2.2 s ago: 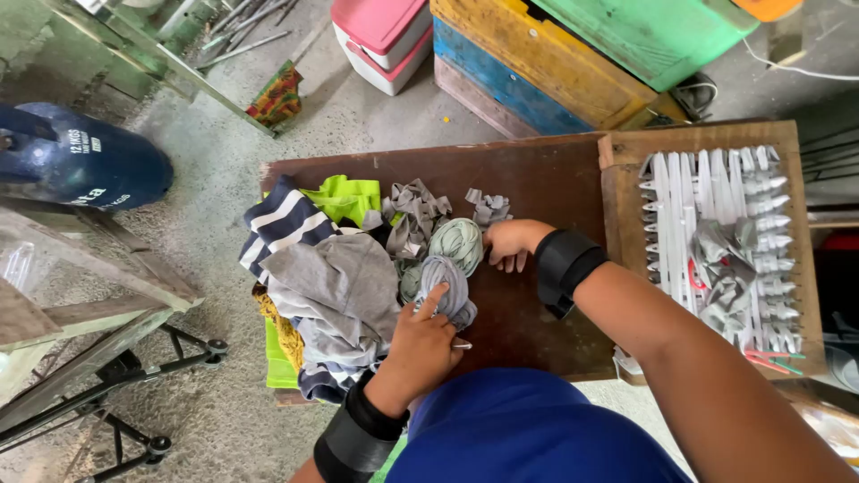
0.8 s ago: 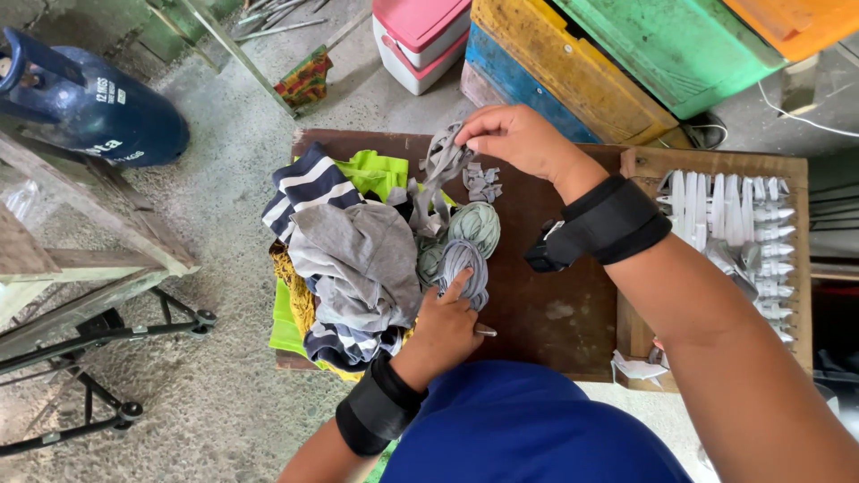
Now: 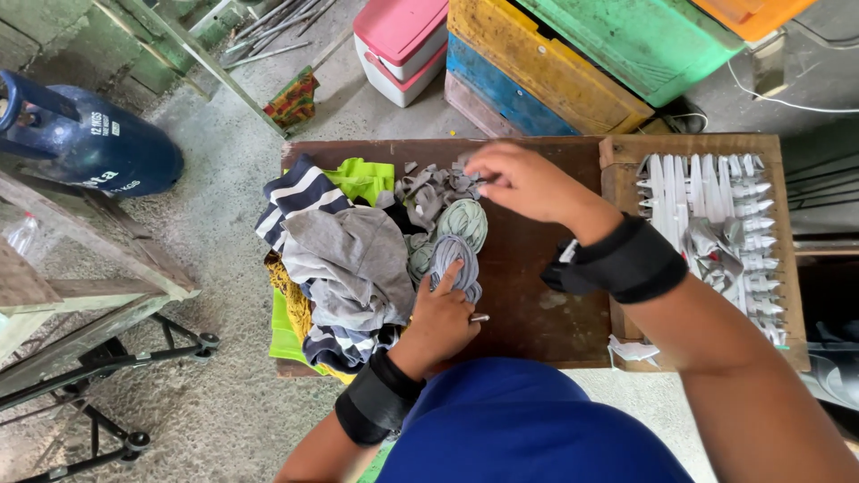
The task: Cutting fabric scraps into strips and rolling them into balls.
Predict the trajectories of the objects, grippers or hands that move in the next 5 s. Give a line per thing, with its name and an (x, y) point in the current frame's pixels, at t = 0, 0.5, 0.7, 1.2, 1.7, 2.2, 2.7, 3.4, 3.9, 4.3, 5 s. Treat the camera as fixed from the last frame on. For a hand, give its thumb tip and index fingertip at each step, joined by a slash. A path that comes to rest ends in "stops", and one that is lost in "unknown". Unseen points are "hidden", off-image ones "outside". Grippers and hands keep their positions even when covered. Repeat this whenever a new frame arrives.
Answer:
orange-handled scissors: (476, 318) (522, 321) (554, 310) (561, 314) (550, 299) (521, 186) (522, 211) stops
long grey fabric strip: (714, 258) (714, 258) (714, 258) (714, 258) (714, 258) (714, 258) (714, 258) (717, 243) (698, 256) (740, 229) (616, 285)
left hand: (480, 322)/(465, 313) (532, 334)/(521, 316) (518, 329)/(521, 306) (514, 315)/(536, 313) (498, 289)/(512, 292) (423, 279)/(426, 247) (451, 308)/(453, 277) (539, 324)/(546, 284) (586, 326)/(599, 300) (473, 319)/(489, 305) (508, 314)/(553, 275)
right hand: (481, 192)/(469, 174) (551, 322)/(543, 316) (611, 293)/(598, 285) (651, 262)/(631, 267) (647, 268)/(628, 262) (516, 220)/(508, 212) (530, 264)/(518, 247) (740, 267)/(726, 255) (796, 288)/(796, 289) outside (646, 306)/(646, 268)

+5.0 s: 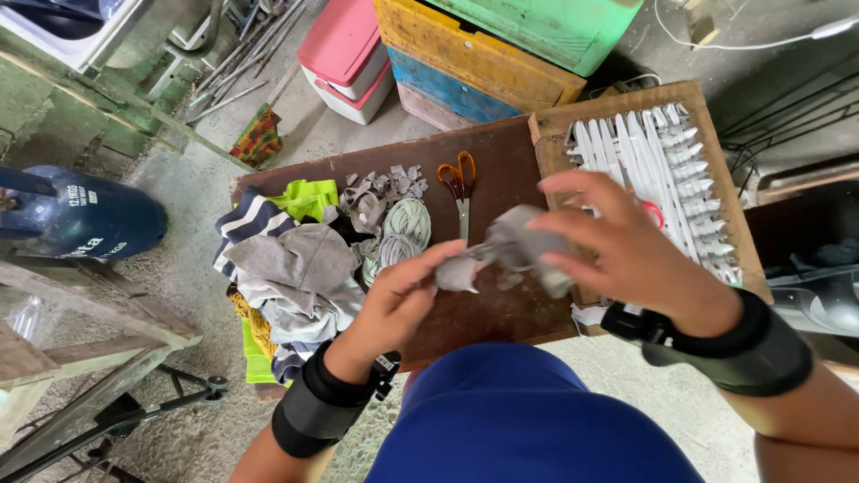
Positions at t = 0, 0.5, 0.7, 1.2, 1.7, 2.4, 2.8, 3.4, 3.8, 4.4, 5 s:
orange-handled scissors: (462, 195) (462, 195) (462, 195) (462, 195) (462, 195) (462, 195) (462, 195) (462, 195) (462, 195) (464, 188) (529, 135)
long grey fabric strip: (517, 246) (472, 262) (475, 258) (495, 273) (503, 262) (508, 264) (478, 246) (440, 267) (412, 266) (381, 257) (433, 247)
left hand: (427, 293)/(459, 248) (479, 287)/(466, 247) (491, 286)/(468, 242) (475, 262)/(486, 250) (491, 276)/(499, 263) (510, 276)/(509, 262) (478, 263)/(473, 246) (442, 289)/(434, 279) (409, 290)/(401, 289) (378, 274)/(383, 263) (425, 246)/(427, 221)
right hand: (546, 259)/(535, 224) (498, 274)/(496, 262) (493, 278)/(503, 267) (511, 253)/(510, 257) (520, 273)/(518, 249) (527, 258)/(529, 244) (625, 219)/(620, 205) (621, 227)/(638, 203) (530, 153)/(531, 151) (480, 163)/(483, 165) (567, 143)/(560, 139)

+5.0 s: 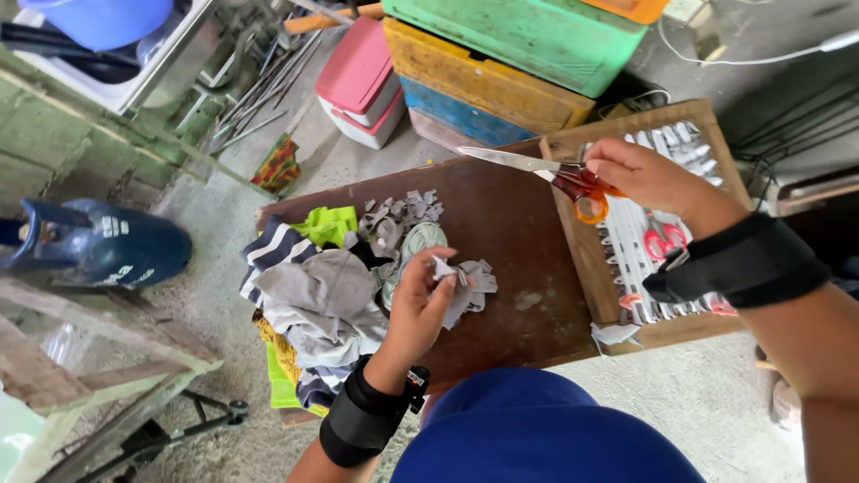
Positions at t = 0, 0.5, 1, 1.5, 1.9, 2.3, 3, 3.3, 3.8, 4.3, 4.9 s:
orange-handled scissors: (553, 172) (533, 255) (577, 193) (520, 230) (525, 209) (535, 209) (544, 210) (554, 198) (619, 250) (604, 287) (595, 294)
long grey fabric strip: (463, 283) (503, 262) (506, 270) (512, 275) (512, 262) (499, 258) (519, 256) (523, 258) (499, 280) (493, 289) (488, 284)
left hand: (452, 280)/(454, 255) (502, 253)/(499, 208) (507, 273)/(499, 211) (518, 277)/(501, 208) (511, 272)/(503, 240) (498, 263)/(515, 249) (512, 261)/(530, 235) (508, 265)/(512, 251) (500, 278)/(508, 266) (504, 283)/(516, 264) (499, 289)/(493, 239)
right hand: (589, 177)/(581, 172) (548, 286)/(520, 246) (567, 238)/(563, 195) (523, 261)/(519, 217) (523, 247)/(523, 199) (531, 255)/(525, 209) (540, 250)/(541, 202) (546, 243)/(547, 196) (613, 303)/(600, 235) (617, 337)/(600, 285) (616, 326)/(590, 290)

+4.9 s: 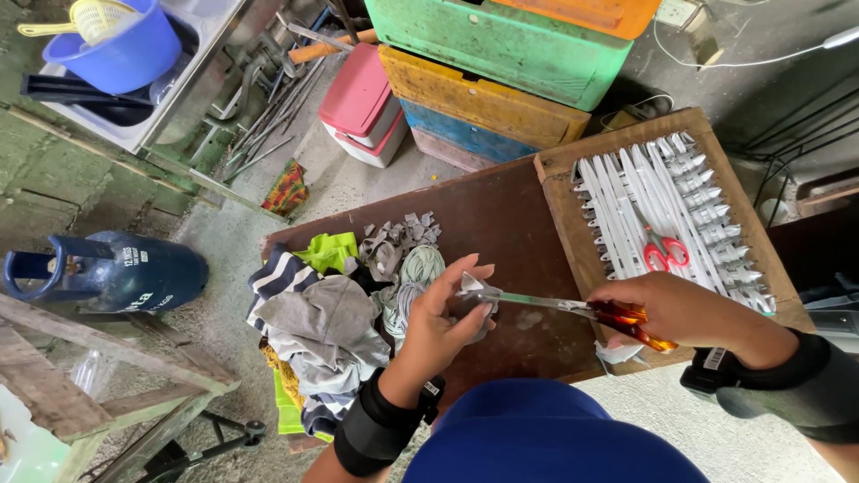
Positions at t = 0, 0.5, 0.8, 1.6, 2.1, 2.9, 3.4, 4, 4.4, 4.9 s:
orange-handled scissors: (584, 309) (579, 314) (565, 310) (561, 311) (561, 312) (566, 320) (565, 324) stops
left hand: (485, 307)/(476, 258) (481, 305)/(488, 280) (482, 306)/(490, 282) (483, 310)/(486, 271) (483, 311)/(488, 272) (478, 317)/(485, 295) (477, 315)/(485, 300) (484, 305)/(477, 289) (489, 297)/(472, 279) (493, 310)/(481, 293)
right hand: (610, 339)/(584, 302) (603, 358)/(582, 311) (587, 358)/(566, 308) (592, 363)/(563, 305) (588, 359)/(564, 307) (593, 364)/(570, 316) (596, 368)/(565, 318) (592, 373)/(556, 313) (586, 366)/(559, 318) (589, 371)/(558, 328)

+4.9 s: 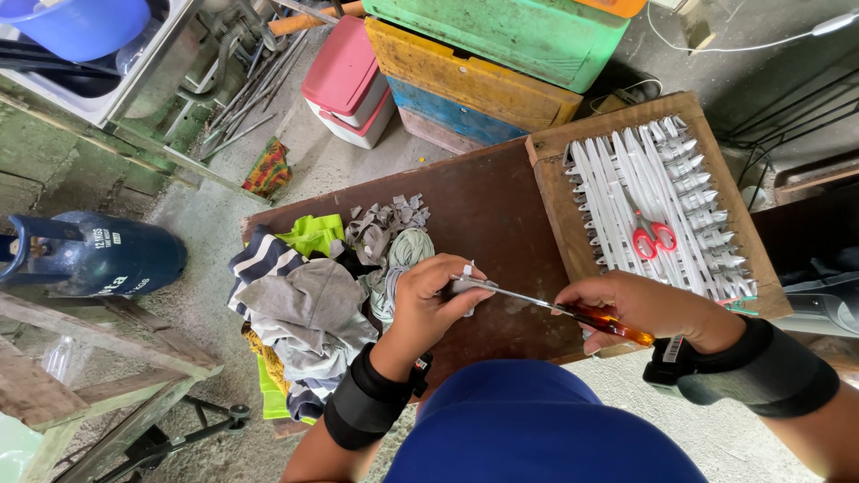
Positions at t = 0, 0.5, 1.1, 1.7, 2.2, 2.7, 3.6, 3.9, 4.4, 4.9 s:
orange-handled scissors: (561, 309) (557, 312) (590, 259) (662, 244) (654, 249) (677, 257) stops
long grey fabric strip: (466, 283) (472, 288) (485, 283) (461, 292) (461, 292) (540, 260) (481, 305) (499, 283) (443, 276) (516, 282)
left hand: (489, 293)/(477, 277) (497, 300)/(490, 285) (487, 301)/(494, 289) (354, 252)/(350, 223) (457, 285)/(476, 265) (516, 312)/(522, 248) (477, 321)/(472, 290) (446, 294)/(457, 286) (340, 290)/(337, 284) (467, 284)/(498, 264)
right hand: (583, 354)/(553, 311) (577, 358)/(543, 309) (589, 315)/(579, 277) (659, 280)/(688, 246) (680, 301)/(686, 251) (594, 221)/(570, 225) (511, 328)/(486, 278) (531, 281)/(524, 246) (731, 220)/(723, 191) (526, 307)/(498, 240)

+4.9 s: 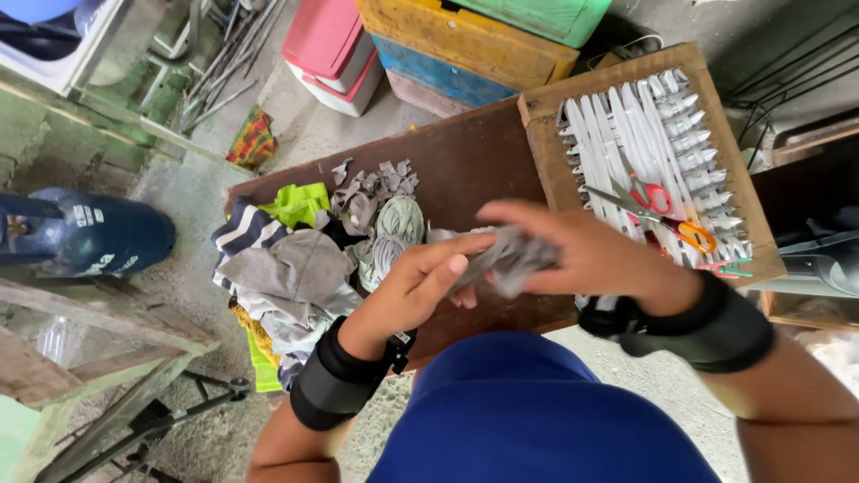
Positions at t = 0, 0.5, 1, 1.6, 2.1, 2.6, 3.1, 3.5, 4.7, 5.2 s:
long grey fabric strip: (507, 259) (487, 208) (472, 198) (595, 160) (495, 252) (506, 263) (497, 249) (490, 251) (527, 253) (524, 249)
left hand: (457, 262)/(489, 241) (360, 276)/(368, 251) (382, 231)/(361, 159) (444, 261)/(443, 239) (471, 262)/(468, 253) (471, 273)/(481, 267) (444, 247)/(459, 237) (463, 243)/(465, 242) (504, 269)/(508, 224) (509, 278)/(512, 247)
right hand: (519, 285)/(488, 215) (580, 191)/(574, 187) (551, 239)/(546, 230) (726, 83)/(705, 88) (511, 279)/(511, 249) (539, 249)/(536, 248) (502, 296)/(495, 235) (511, 269)/(512, 254) (533, 280)/(522, 230) (538, 271)/(542, 256)

